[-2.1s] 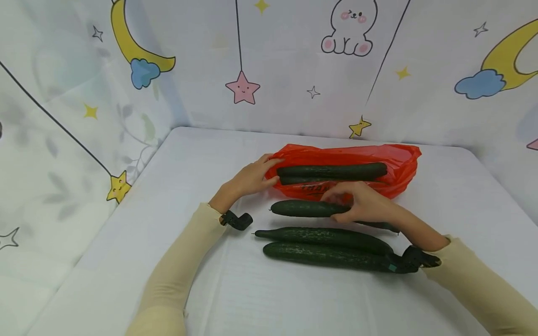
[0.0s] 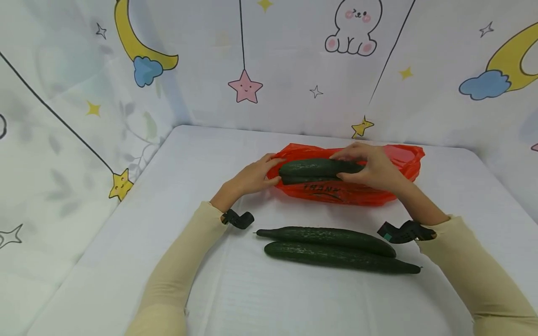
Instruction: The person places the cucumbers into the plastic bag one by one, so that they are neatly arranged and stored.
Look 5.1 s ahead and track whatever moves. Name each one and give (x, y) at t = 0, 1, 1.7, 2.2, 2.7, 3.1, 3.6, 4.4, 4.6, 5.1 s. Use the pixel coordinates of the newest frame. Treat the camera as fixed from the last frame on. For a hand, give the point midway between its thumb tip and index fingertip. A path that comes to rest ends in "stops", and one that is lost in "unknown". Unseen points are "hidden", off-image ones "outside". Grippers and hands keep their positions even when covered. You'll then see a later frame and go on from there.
dark green cucumber: (336, 169) (335, 176) (335, 177) (336, 185) (337, 188) stops
right hand: (339, 168) (334, 177) (335, 179) (335, 186) (334, 189) (337, 188) (337, 194) (335, 226) (333, 235) (333, 239)

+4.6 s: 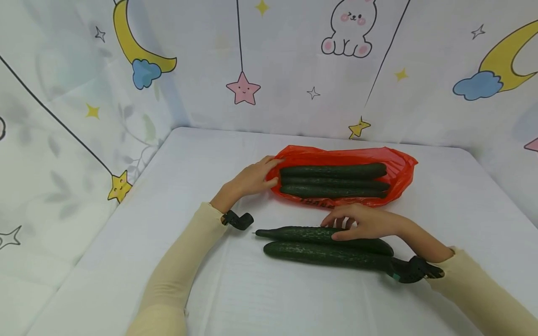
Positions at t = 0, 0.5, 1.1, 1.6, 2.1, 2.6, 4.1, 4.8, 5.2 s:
bumpy cucumber with tapered tip: (324, 235) (325, 235) (325, 233) (326, 222) (326, 210) (325, 194) (335, 178) stops
right hand: (331, 234) (330, 238) (331, 237) (334, 223) (333, 212) (332, 195) (346, 179) stops

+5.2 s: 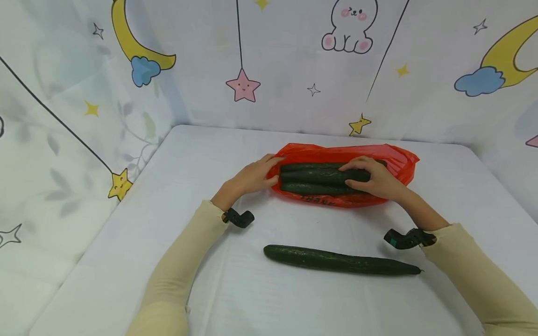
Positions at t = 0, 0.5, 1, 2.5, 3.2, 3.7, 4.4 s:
long dark green cucumber: (340, 262) (340, 262) (340, 262) (340, 262) (342, 254) (345, 234) (354, 188)
right hand: (346, 178) (345, 182) (340, 199) (330, 265) (333, 257) (338, 237) (348, 190)

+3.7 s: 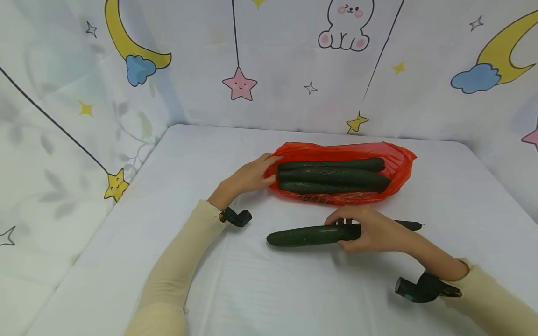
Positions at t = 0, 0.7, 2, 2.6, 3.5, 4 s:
long dark green cucumber: (343, 232) (351, 186) (343, 164) (337, 158) stops
right hand: (335, 236) (346, 188) (333, 162) (329, 156) stops

